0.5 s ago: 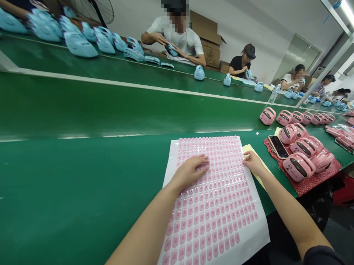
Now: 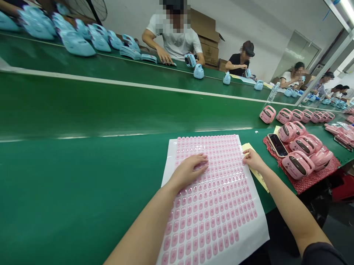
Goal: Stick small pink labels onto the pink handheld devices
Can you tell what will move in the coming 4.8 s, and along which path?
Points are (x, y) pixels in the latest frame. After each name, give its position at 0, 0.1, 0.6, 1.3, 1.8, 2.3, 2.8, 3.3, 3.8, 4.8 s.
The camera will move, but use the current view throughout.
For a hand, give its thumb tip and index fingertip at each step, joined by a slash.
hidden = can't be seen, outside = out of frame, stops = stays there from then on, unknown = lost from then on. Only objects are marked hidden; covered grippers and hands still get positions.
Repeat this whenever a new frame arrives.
small pink label: (236, 236) (236, 236) (236, 236) (242, 230) (245, 166) (244, 167) (244, 166) hidden hidden hidden
small pink label: (232, 239) (232, 239) (232, 239) (232, 239) (232, 239) (232, 239) (232, 239) (234, 238) (246, 207) hidden
right hand: (244, 161)/(243, 155) (244, 161)/(242, 155) (239, 211)/(234, 201) (243, 225)/(239, 226) (246, 166)/(245, 168) (245, 166)/(243, 168) (246, 165)/(244, 162) (235, 238)/(230, 228) (246, 206)/(244, 207) (239, 203)/(237, 190)

